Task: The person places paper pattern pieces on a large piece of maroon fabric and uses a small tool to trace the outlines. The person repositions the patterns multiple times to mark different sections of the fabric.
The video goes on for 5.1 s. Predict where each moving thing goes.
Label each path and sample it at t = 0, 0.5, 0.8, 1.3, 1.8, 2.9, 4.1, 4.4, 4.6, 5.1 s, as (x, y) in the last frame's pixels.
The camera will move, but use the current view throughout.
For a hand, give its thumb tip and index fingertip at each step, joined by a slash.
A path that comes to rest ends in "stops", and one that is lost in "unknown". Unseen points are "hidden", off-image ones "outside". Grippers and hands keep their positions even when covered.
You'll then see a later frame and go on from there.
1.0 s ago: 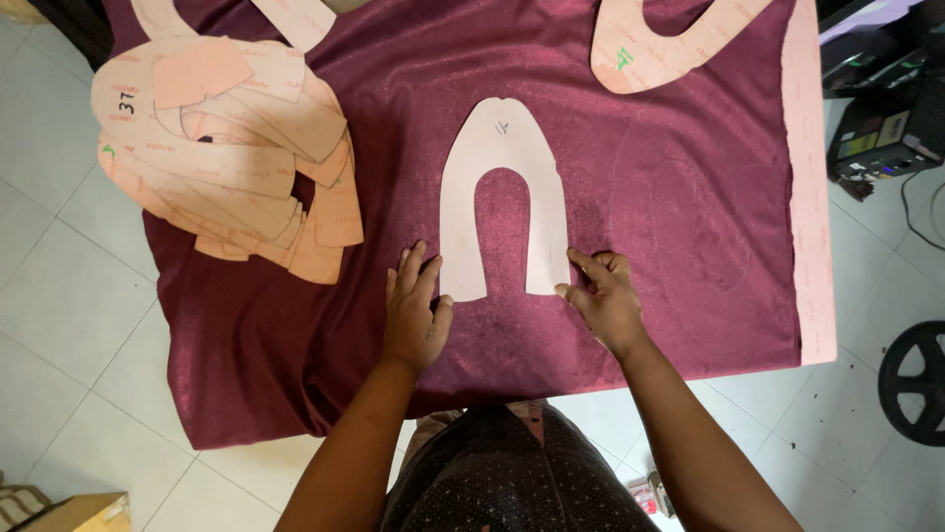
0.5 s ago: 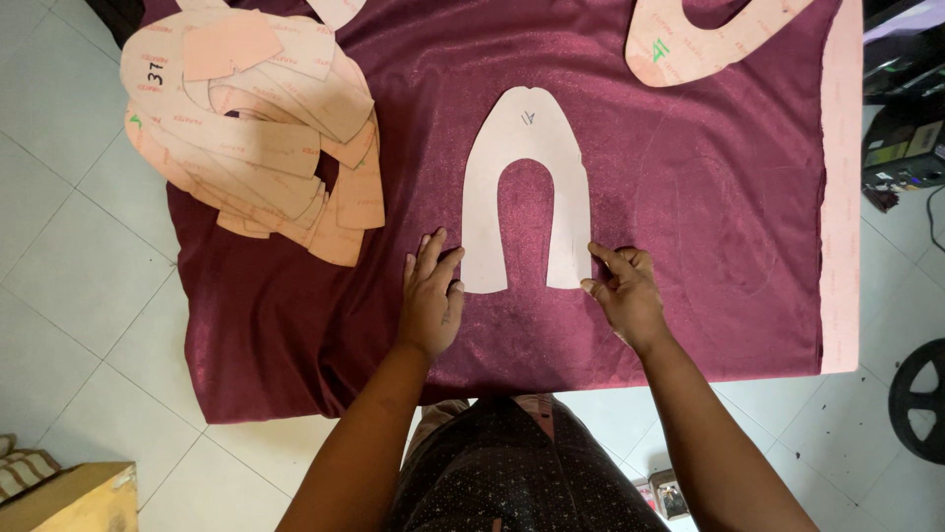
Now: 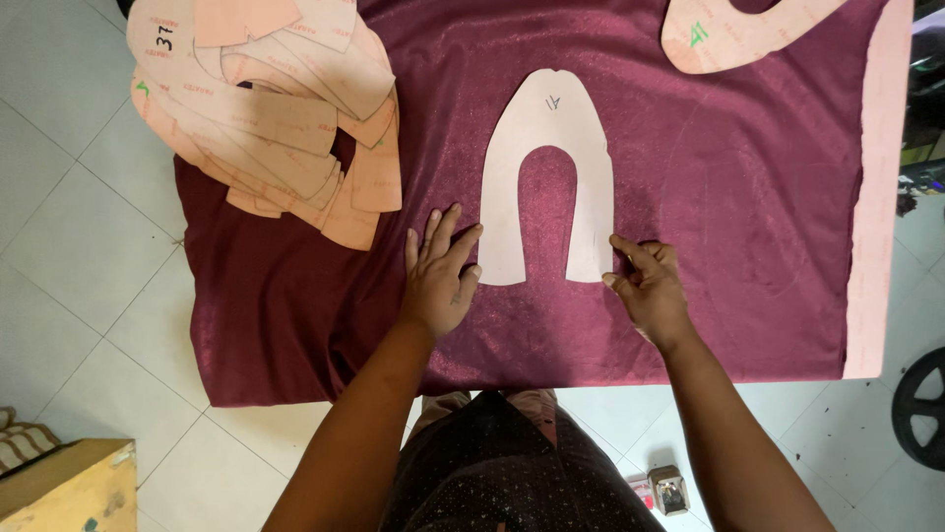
small thin metal tracing tool: (625, 262) (623, 266) (623, 267) (623, 269) (631, 274) (625, 275) (616, 285) stops
left hand: (479, 268)/(480, 228) (484, 280)/(472, 228) (482, 278)/(476, 226) (483, 279)/(478, 230) (480, 279)/(475, 228) (478, 276)/(475, 240) (487, 299)/(484, 272) (494, 280)/(487, 226) (494, 279)/(494, 234) (490, 273)/(495, 233)
right hand: (598, 277)/(606, 237) (603, 279)/(608, 240) (604, 283)/(610, 246) (608, 283)/(612, 247) (626, 281)/(617, 257) (607, 285)/(612, 257) (607, 275)/(616, 250) (609, 276)/(615, 251) (610, 280)/(615, 255) (609, 284)/(616, 259)

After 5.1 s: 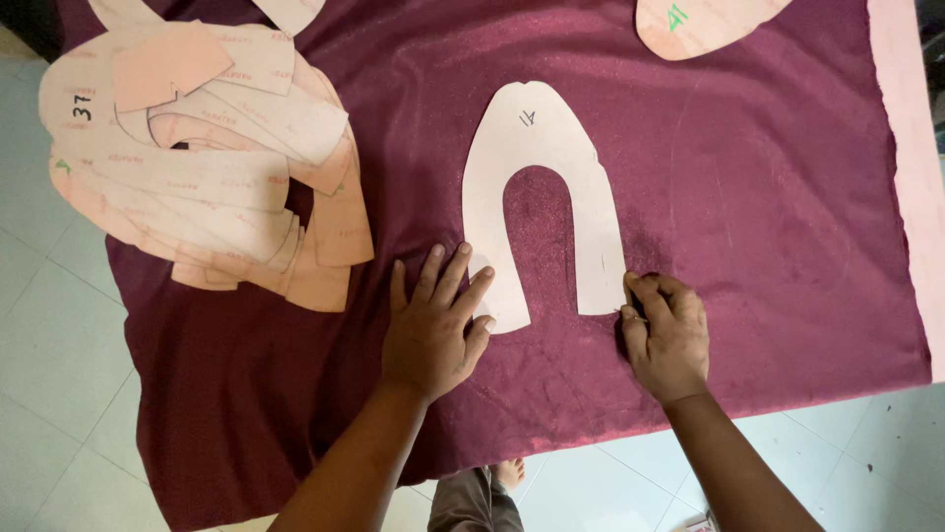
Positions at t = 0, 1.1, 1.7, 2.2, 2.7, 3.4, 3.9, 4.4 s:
small thin metal tracing tool: (633, 312) (634, 315) (642, 318) (562, 382) (621, 318) (521, 445) (523, 444) hidden
left hand: (489, 319)/(488, 271) (486, 319)/(486, 270) (486, 319)/(484, 270) (488, 320)/(486, 272) (498, 328)/(475, 265) (483, 435)/(483, 382) (462, 176)/(443, 127) (481, 276)/(471, 218)
right hand: (628, 311)/(631, 280) (649, 315)/(647, 305) (654, 318)/(652, 299) (558, 382)/(559, 336) (628, 306)/(646, 289) (523, 451)/(507, 400) (526, 452)/(503, 399) (601, 322)/(598, 290)

